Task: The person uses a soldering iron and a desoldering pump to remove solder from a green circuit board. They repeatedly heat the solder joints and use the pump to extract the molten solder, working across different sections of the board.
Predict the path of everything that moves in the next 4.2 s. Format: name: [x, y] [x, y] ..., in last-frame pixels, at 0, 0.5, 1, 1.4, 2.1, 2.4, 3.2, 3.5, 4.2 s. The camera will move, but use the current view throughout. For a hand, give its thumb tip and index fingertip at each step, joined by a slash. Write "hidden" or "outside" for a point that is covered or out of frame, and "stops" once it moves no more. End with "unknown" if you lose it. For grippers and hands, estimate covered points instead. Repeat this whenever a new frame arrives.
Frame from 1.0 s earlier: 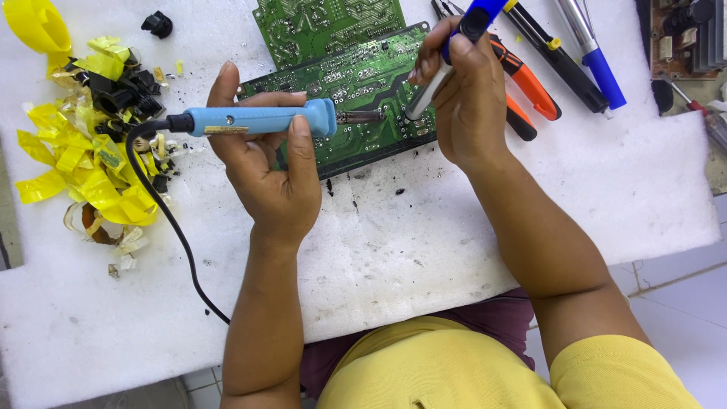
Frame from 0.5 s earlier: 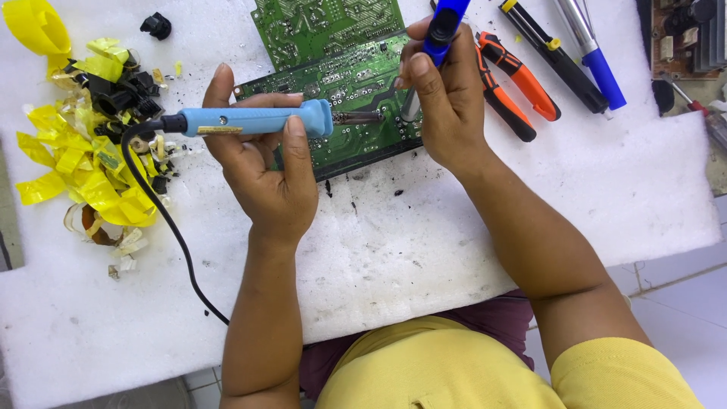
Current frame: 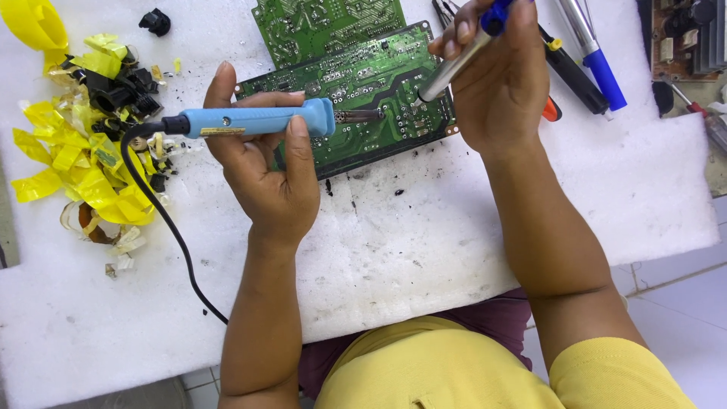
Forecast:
light blue soldering iron: [276, 120] [276, 121] [275, 119] [275, 121] [276, 120] [274, 119] [361, 165] [380, 182] [401, 175]
blue and silver desoldering pump: [471, 45] [498, 50] [468, 59] [467, 61] [451, 64] [433, 58] [416, 57] [373, 107] [368, 140]
left hand: [294, 120]/[227, 75] [294, 121]/[227, 75] [294, 119]/[226, 75] [295, 120]/[226, 75] [295, 119]/[228, 74] [293, 119]/[227, 74] [375, 180]/[369, 130] [399, 193]/[406, 148] [401, 183]/[401, 143]
right hand: [520, 10]/[479, 18] [569, 15]/[492, 56] [474, 40]/[453, 64] [472, 42]/[450, 64] [451, 65]/[428, 67] [419, 69]/[406, 43] [396, 88]/[393, 51] [377, 126]/[381, 81] [364, 155]/[359, 112]

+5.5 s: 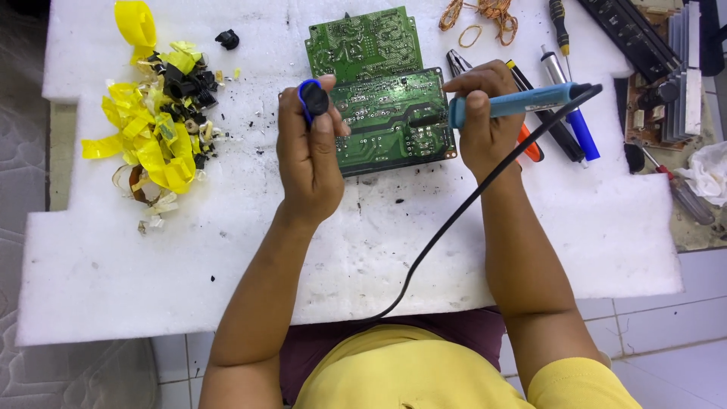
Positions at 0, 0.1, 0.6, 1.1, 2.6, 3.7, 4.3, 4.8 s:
light blue soldering iron: [498, 106] [490, 107] [454, 128] [428, 112] [543, 27] [450, 78] [444, 98] [441, 98]
blue and silver desoldering pump: [314, 105] [352, 113] [398, 117] [382, 117] [297, 71] [254, 96] [263, 117] [298, 78]
left hand: [321, 117]/[334, 87] [374, 115]/[368, 92] [428, 132]/[421, 94] [405, 123]/[396, 83] [324, 70]/[293, 21] [264, 82]/[216, 55] [221, 107]/[288, 127] [304, 80]/[258, 32]
right hand: [480, 94]/[447, 89] [470, 91]/[441, 90] [419, 134]/[446, 98] [532, 98]/[547, 70] outside/[572, 25] [459, 53]/[440, 78] [447, 76]/[433, 93] [446, 77]/[432, 92]

